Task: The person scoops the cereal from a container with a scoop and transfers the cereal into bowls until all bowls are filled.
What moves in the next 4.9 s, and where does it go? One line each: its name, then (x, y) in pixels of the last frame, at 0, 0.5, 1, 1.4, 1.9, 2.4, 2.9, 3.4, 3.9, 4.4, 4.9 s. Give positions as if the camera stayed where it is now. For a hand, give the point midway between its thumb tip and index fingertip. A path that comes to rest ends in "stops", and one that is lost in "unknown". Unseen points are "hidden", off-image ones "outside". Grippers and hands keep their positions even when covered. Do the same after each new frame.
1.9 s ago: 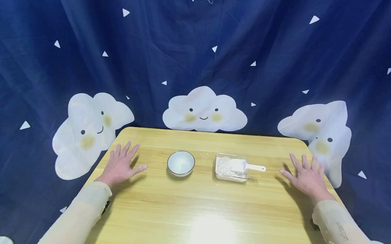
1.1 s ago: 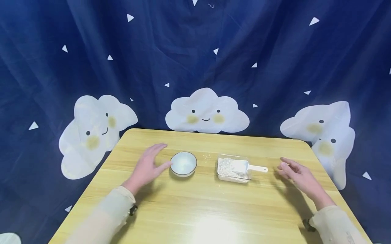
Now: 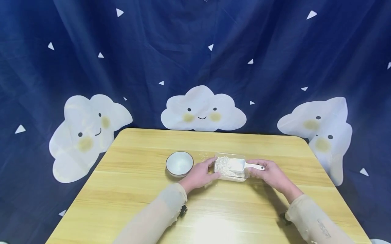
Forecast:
right hand: (247, 168) (255, 165) (255, 165) (251, 167) (245, 168) (247, 167) (250, 167) (252, 167) (253, 167) (256, 165) (256, 165)

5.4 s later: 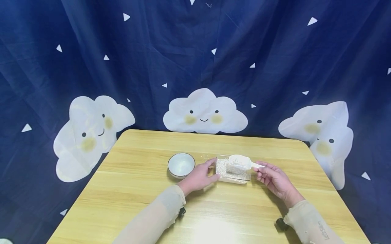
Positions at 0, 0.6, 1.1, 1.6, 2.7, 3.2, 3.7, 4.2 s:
white plastic scoop: (244, 163) (245, 162) (242, 160) (237, 159) (216, 160) (207, 160) (201, 160) (197, 161)
left hand: (217, 167) (205, 164) (178, 161) (172, 165) stops
right hand: (257, 168) (258, 167) (255, 165) (250, 163) (228, 161) (218, 161) (211, 162) (206, 162)

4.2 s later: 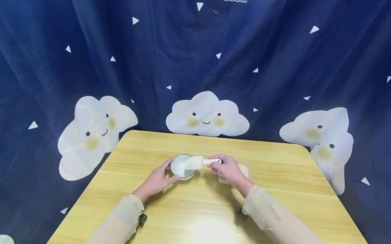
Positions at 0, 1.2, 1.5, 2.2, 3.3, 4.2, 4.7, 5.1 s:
white plastic scoop: (200, 163) (194, 166) (192, 167) (189, 170) (232, 158) (253, 167) (251, 168) (249, 165)
left hand: (175, 168) (176, 168) (176, 168) (175, 168) (174, 166) (219, 173) stops
right hand: (208, 163) (199, 167) (198, 168) (195, 172) (242, 161) (264, 167) (260, 167) (257, 165)

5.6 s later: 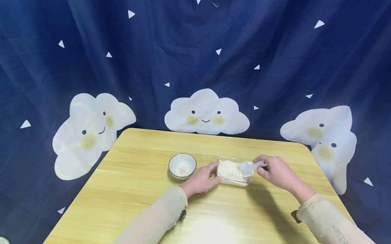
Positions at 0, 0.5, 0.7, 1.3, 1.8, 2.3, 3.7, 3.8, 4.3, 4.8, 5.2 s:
white plastic scoop: (250, 167) (248, 171) (248, 172) (244, 172) (245, 168) (245, 162) (231, 158) (228, 158) (211, 157) (203, 158) (201, 158)
left hand: (219, 170) (220, 169) (220, 169) (219, 170) (219, 170) (218, 170) (171, 164) (172, 164) (173, 167) stops
right hand: (256, 166) (256, 171) (256, 172) (252, 173) (256, 172) (258, 169) (245, 161) (241, 160) (223, 159) (214, 158) (210, 159)

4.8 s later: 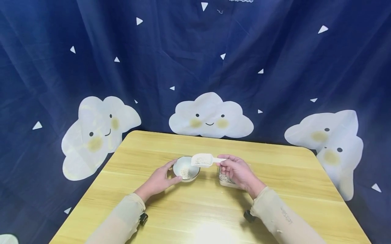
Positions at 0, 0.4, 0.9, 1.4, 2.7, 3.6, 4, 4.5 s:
white plastic scoop: (206, 160) (205, 161) (201, 163) (198, 165) (210, 159) (260, 167) stops
left hand: (178, 169) (178, 169) (179, 169) (179, 169) (178, 169) (197, 166) (218, 173) (222, 173)
right hand: (218, 161) (214, 162) (210, 164) (204, 166) (220, 161) (271, 169) stops

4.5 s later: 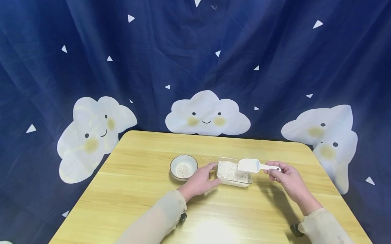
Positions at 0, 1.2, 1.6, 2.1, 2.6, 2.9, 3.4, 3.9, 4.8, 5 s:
white plastic scoop: (255, 166) (253, 165) (248, 165) (243, 164) (243, 169) (241, 170) (243, 169) (246, 163) (247, 160) (246, 160)
right hand: (266, 167) (264, 166) (256, 166) (251, 163) (251, 169) (249, 170) (251, 170) (258, 169) stops

